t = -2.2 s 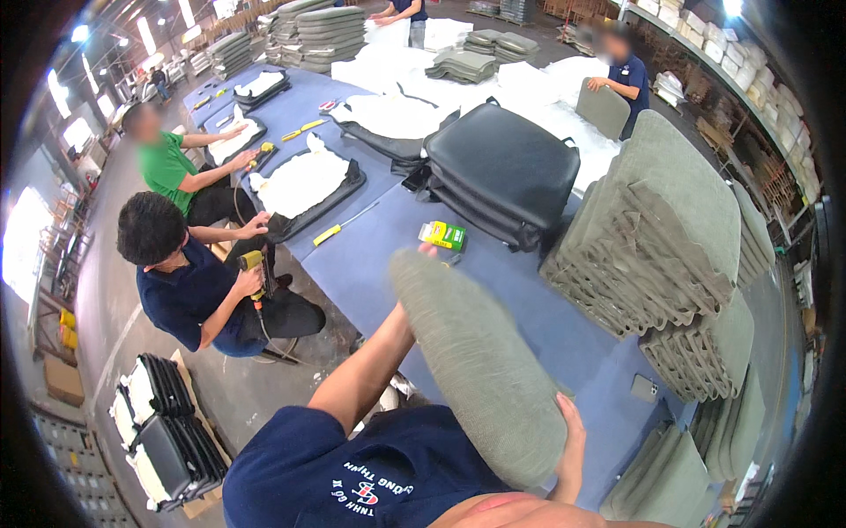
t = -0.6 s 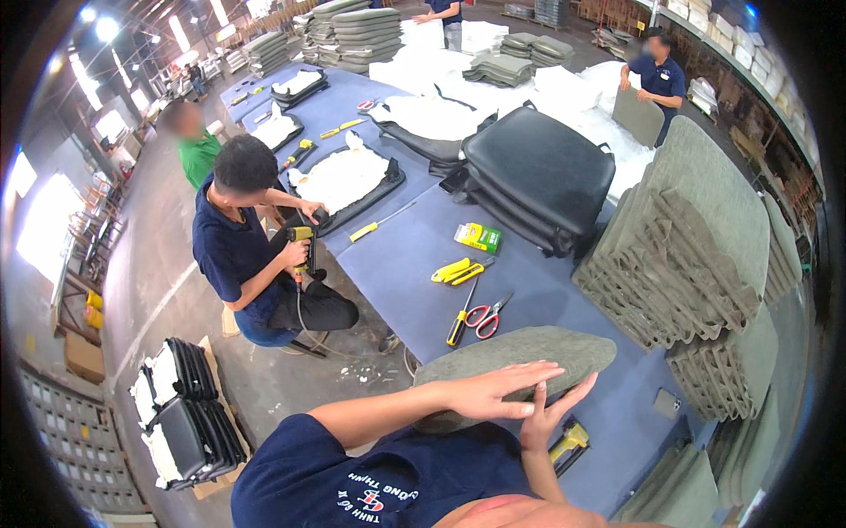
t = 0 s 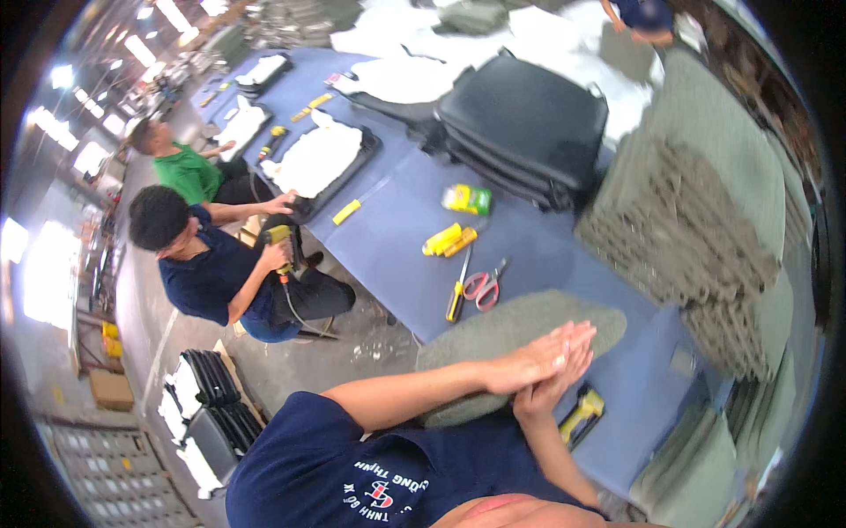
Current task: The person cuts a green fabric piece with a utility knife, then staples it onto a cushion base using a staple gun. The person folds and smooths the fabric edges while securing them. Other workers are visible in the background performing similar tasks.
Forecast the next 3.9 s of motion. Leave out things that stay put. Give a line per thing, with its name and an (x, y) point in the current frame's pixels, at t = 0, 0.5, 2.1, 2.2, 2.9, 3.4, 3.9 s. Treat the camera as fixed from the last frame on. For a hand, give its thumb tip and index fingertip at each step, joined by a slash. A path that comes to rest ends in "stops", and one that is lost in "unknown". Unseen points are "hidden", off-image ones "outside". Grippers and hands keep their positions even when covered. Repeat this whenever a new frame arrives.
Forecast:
green fabric-covered cushion: (516, 341) (528, 360) (528, 361) (528, 361) (518, 355) (507, 339) (569, 326)
left hand: (563, 358)/(587, 321) (559, 341)/(575, 315) (553, 299)/(560, 286) (567, 256)/(610, 251) (606, 297)/(603, 280) (447, 341)/(464, 354) (539, 329)/(544, 315)
right hand: (531, 367)/(567, 337) (544, 366)/(571, 342) (641, 354)/(644, 346) (646, 346)/(649, 342) (651, 317)/(654, 310) (553, 328)/(607, 325) (589, 311)/(623, 302)

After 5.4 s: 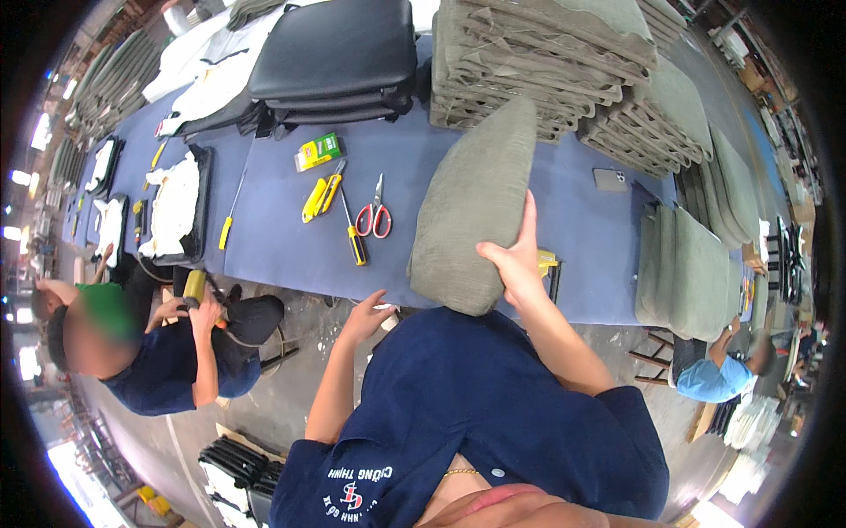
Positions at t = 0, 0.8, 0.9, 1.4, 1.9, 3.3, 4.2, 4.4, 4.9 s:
green fabric-covered cushion: (476, 211) (469, 280) (470, 278) (459, 244) (443, 268) (466, 287) (470, 283) (467, 284) (459, 274)
left hand: (396, 307)/(385, 289) (380, 278)/(388, 247) (388, 272)/(393, 243) (433, 288)/(408, 255) (407, 236)/(424, 224) (423, 334)/(430, 266) (476, 295)/(475, 229) (473, 300)/(473, 231) (459, 367)/(513, 348)
right hand: (481, 245)/(524, 189) (580, 243)/(560, 242) (580, 248)/(560, 245) (503, 243)/(484, 246) (471, 304)/(453, 285) (502, 289)/(489, 252) (477, 320)/(461, 287) (484, 296)/(480, 259) (481, 287)/(473, 280)

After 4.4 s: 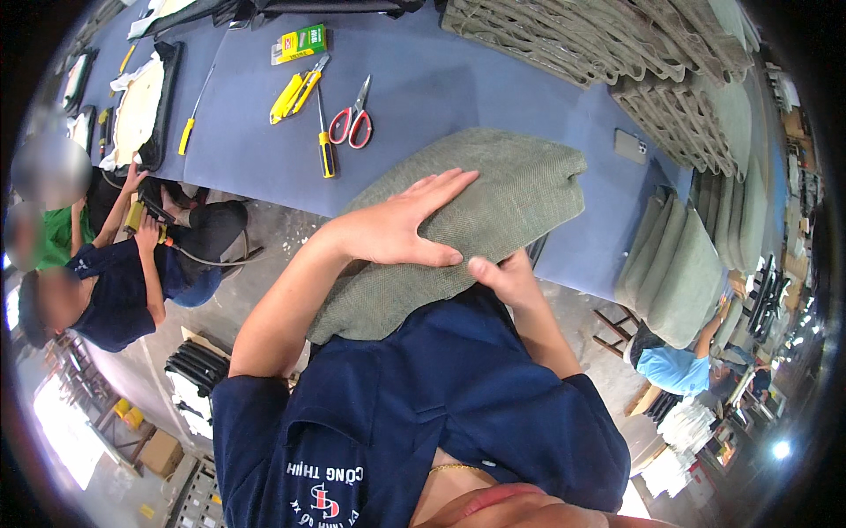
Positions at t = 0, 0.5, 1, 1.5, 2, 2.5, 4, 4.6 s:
green fabric-covered cushion: (447, 224) (442, 206) (439, 232) (433, 234) (422, 237) (423, 234) (443, 209) (430, 228)
left hand: (450, 265)/(467, 173) (414, 395)/(484, 372) (487, 104)/(561, 142) (456, 206)/(473, 144) (442, 254)/(449, 171) (430, 233)/(454, 175) (367, 227)/(428, 249) (434, 262)/(445, 178)
right hand: (463, 260)/(468, 211) (463, 246)/(454, 233) (463, 252)/(459, 240) (476, 246)/(470, 225) (451, 274)/(453, 233) (450, 262)/(446, 239) (419, 279)/(415, 270) (427, 281)/(431, 234)

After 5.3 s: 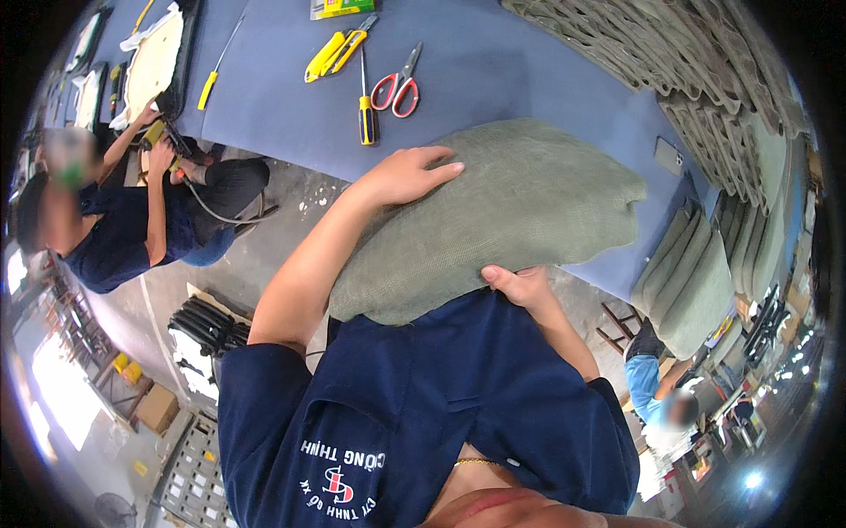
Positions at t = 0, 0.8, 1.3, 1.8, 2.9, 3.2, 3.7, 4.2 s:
green fabric-covered cushion: (482, 218) (468, 141) (447, 113) (455, 113) (460, 122) (460, 124) (452, 138) (422, 157)
yellow pneumatic staple gun: (571, 250) (571, 250) (571, 250) (568, 229) (478, 263) (476, 245) (551, 195) (595, 223)
left hand: (460, 170)/(448, 154) (460, 167)/(445, 121) (429, 100)/(402, 75) (444, 111)/(418, 62) (394, 125)/(396, 103) (398, 129)/(404, 94) (424, 155)/(388, 113) (354, 210)/(331, 164)
right hand: (482, 271)/(486, 238) (438, 177)/(434, 190) (537, 204)/(549, 181) (562, 214)/(583, 210) (432, 221)/(444, 184) (432, 214)/(443, 186) (534, 203)/(543, 185) (539, 184)/(540, 169)

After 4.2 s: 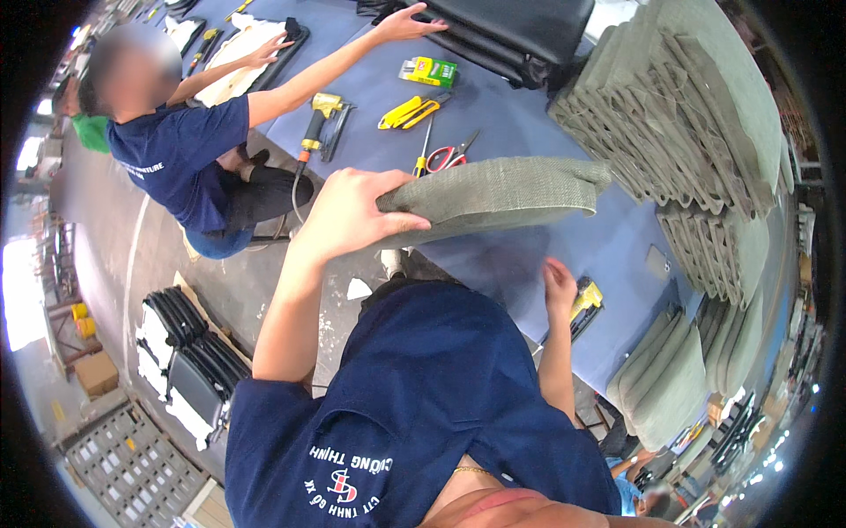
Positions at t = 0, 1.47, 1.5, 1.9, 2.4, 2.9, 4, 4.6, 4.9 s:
green fabric-covered cushion: (482, 201) (531, 249) (531, 250) (531, 243) (512, 252) (500, 256) (528, 263) (522, 263) (529, 262)
left hand: (420, 225)/(411, 186) (558, 184)/(545, 189) (568, 181)/(556, 184) (604, 209)/(593, 201) (617, 313)/(646, 276) (599, 307)/(631, 279) (547, 295)/(581, 224) (565, 227)/(562, 219) (556, 261)/(572, 226)
right hand: (544, 269)/(547, 258) (555, 262)/(552, 248) (554, 263)/(551, 249) (555, 252)/(546, 242) (548, 273)/(546, 263) (541, 287)/(539, 270) (548, 288)/(544, 273) (549, 282)/(552, 259) (555, 281)/(559, 252)

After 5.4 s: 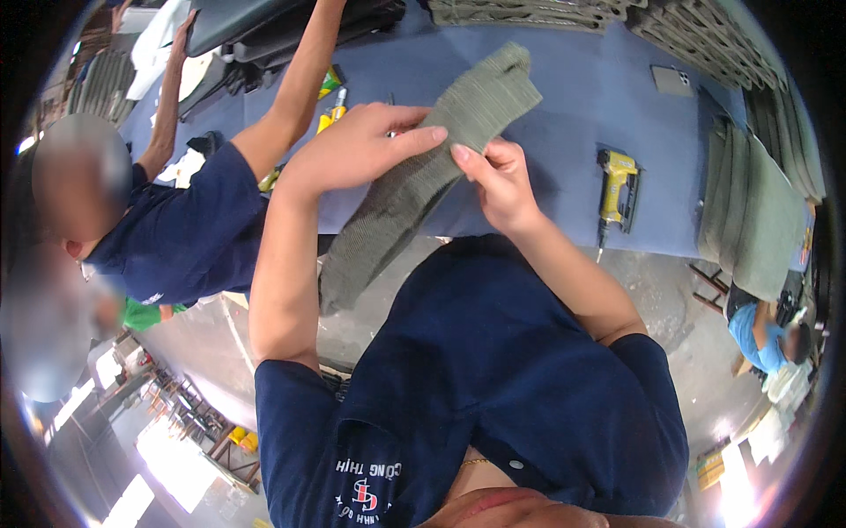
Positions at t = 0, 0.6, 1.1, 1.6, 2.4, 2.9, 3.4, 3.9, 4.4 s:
green fabric-covered cushion: (423, 178) (420, 154) (441, 149) (429, 158) (428, 156) (424, 169) (443, 174) (497, 191) (510, 193)
yellow pneumatic staple gun: (617, 186) (617, 186) (619, 179) (541, 182) (490, 176) (518, 173) (598, 180) (580, 219) (580, 219)
left hand: (441, 139)/(421, 141) (441, 119)/(408, 119) (462, 131)/(429, 117) (443, 135)/(412, 118) (427, 142)/(405, 125) (432, 159)/(401, 127) (426, 206)/(400, 174) (451, 197)/(464, 178) (468, 207)/(476, 178)
right hand: (457, 155)/(451, 166) (521, 146)/(517, 142) (608, 193)/(632, 169) (520, 177)/(517, 152) (477, 194)/(475, 179) (498, 187)/(497, 168) (580, 199)/(582, 168) (506, 259)/(495, 247) (490, 275)/(486, 254)

